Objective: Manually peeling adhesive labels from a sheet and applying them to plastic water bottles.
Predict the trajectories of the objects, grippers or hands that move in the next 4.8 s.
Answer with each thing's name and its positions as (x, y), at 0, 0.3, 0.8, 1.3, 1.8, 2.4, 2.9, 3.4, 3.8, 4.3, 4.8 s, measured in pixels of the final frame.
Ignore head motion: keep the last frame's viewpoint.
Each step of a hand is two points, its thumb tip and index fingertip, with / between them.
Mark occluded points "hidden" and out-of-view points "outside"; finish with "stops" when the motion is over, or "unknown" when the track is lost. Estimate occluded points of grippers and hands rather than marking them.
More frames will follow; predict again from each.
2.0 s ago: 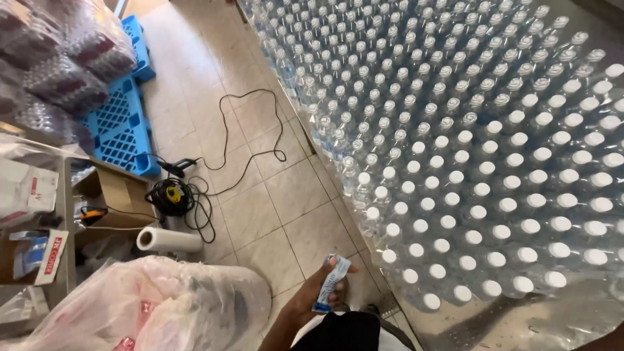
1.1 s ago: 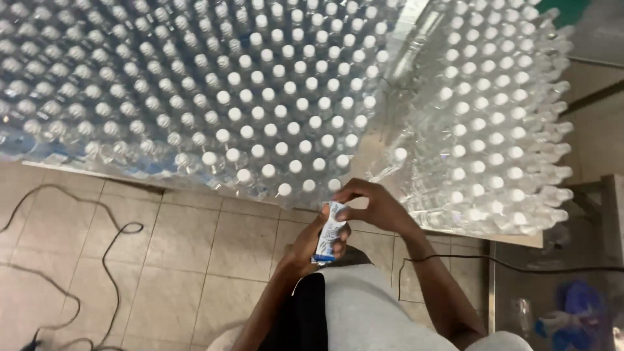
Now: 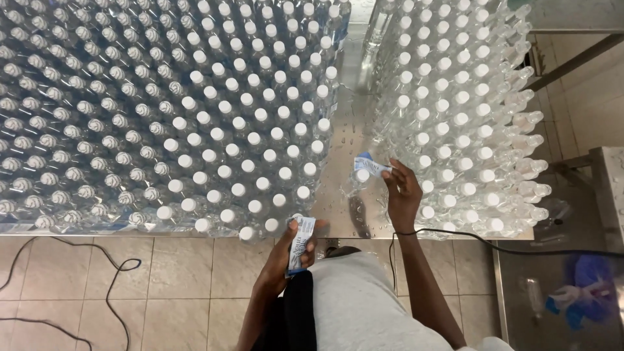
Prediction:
stack of blue and white labels: (299, 246) (304, 249) (305, 250) (296, 257) (292, 259) (295, 262) (282, 264) (248, 272) (220, 299) (210, 339) (228, 297)
blue and white label sleeve: (371, 165) (362, 158) (359, 176) (360, 178) (360, 178) (366, 174) (320, 212) (272, 237) (209, 182) (133, 135) (133, 167)
left hand: (294, 222)/(325, 223) (299, 225)/(328, 228) (298, 226)/(327, 230) (290, 232)/(318, 234) (283, 237)/(314, 237) (289, 238)/(317, 240) (270, 244)/(300, 244) (256, 257)/(256, 261) (215, 282)/(224, 270) (198, 323)/(208, 307) (207, 287)/(238, 267)
right hand: (384, 173)/(393, 160) (373, 169)/(375, 159) (351, 191)/(370, 179) (348, 189)/(376, 160) (348, 191)/(371, 164) (363, 179)/(371, 167) (321, 217)/(323, 224) (275, 245)/(267, 248) (208, 188)/(203, 185) (127, 142)/(112, 131) (282, 179)/(287, 173)

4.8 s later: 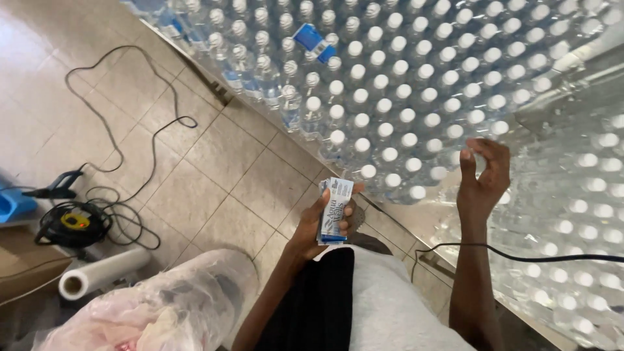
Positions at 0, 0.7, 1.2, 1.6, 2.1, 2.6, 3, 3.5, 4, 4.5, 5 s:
stack of blue and white labels: (335, 210) (419, 221) (426, 214) (422, 214) (416, 214) (416, 216) (411, 217) (411, 218) (410, 215) (404, 214) (404, 212)
blue and white label sleeve: hidden hidden (442, 206) (503, 200) (494, 202) (495, 196) (494, 193) (493, 196) (477, 195) (455, 193) (469, 182)
clear water bottle with white cap: (484, 196) (484, 196) (484, 196) (484, 196) (484, 196) (484, 196) (484, 196) (484, 196) (484, 196) (466, 193) (486, 179)
left hand: (327, 189)/(358, 192) (427, 194)/(444, 217) (439, 180)/(448, 212) (436, 189)/(449, 211) (429, 189)/(442, 208) (428, 192)/(442, 211) (421, 194)/(436, 210) (422, 196)/(436, 211) (422, 194)/(434, 209) (416, 190)/(429, 204) (415, 188)/(431, 204)
right hand: (464, 149)/(470, 146) (441, 209)/(450, 200) (460, 201)/(462, 193) (523, 203)/(526, 198) (492, 211)/(509, 204) (485, 200)/(512, 192) (488, 200)/(494, 198) (483, 203)/(506, 203) (462, 201)/(504, 185) (439, 199)/(460, 194) (457, 179)/(495, 177)

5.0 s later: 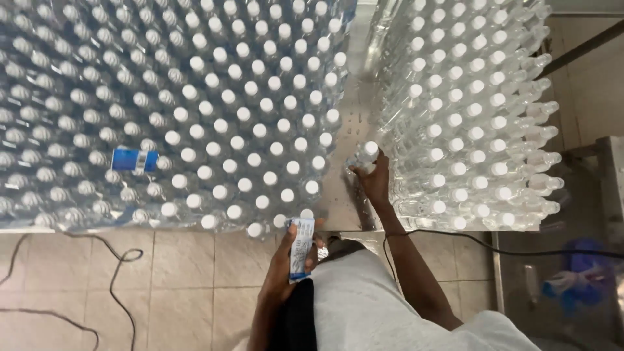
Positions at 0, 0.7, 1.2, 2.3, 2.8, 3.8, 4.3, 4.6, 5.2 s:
stack of blue and white labels: (300, 250) (274, 264) (284, 260) (328, 238) (323, 245) (318, 235) (317, 235) (319, 236) (314, 232)
blue and white label sleeve: hidden hidden hidden hidden hidden (376, 171) (371, 165) (372, 165) (353, 209)
clear water bottle with white cap: (364, 157) (346, 40) hidden hidden hidden hidden hidden hidden hidden
left hand: (293, 226)/(322, 223) (256, 242)/(285, 230) (268, 241)/(297, 231) (325, 213)/(357, 218) (324, 220)/(347, 222) (312, 212)/(339, 214) (312, 212)/(338, 214) (313, 213)/(339, 214) (319, 215)/(336, 208)
right hand: (349, 167)/(376, 144) (337, 55)/(347, 22) (394, 9)/outside (354, 180)/(368, 153) (329, 224)/(328, 212) (391, 168)/(394, 166) (373, 178)/(378, 176) (382, 175)/(381, 171) (367, 221)/(362, 218)

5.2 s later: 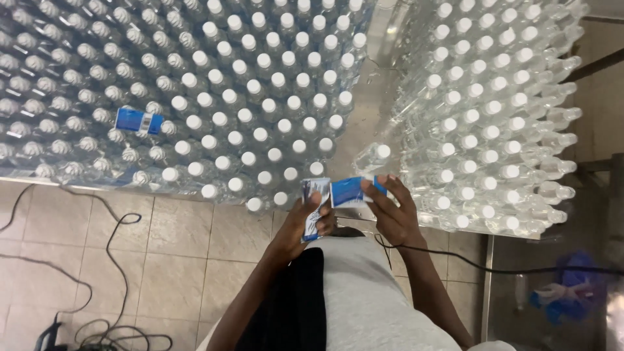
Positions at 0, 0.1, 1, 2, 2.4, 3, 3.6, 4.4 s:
stack of blue and white labels: (314, 209) (315, 207) (228, 265) (281, 238) (303, 228) (302, 221) (313, 217) (309, 220)
blue and white label sleeve: (356, 190) (345, 203) (191, 143) (132, 111) stops
blue and white label sleeve: hidden hidden hidden hidden (311, 216) (376, 152) (380, 151) (371, 156)
left hand: (321, 192)/(338, 188) (336, 199)/(337, 188) (216, 249)/(230, 229) (268, 216)/(300, 223) (297, 204)/(324, 216) (294, 199)/(319, 211) (305, 197)/(336, 204) (301, 201)/(328, 207)
right hand: (368, 204)/(364, 200) (357, 216)/(353, 214) (209, 147)/(210, 131) (284, 217)/(284, 200) (320, 201)/(322, 184) (392, 142)/(392, 137) (377, 157)/(394, 144) (369, 164)/(387, 147)

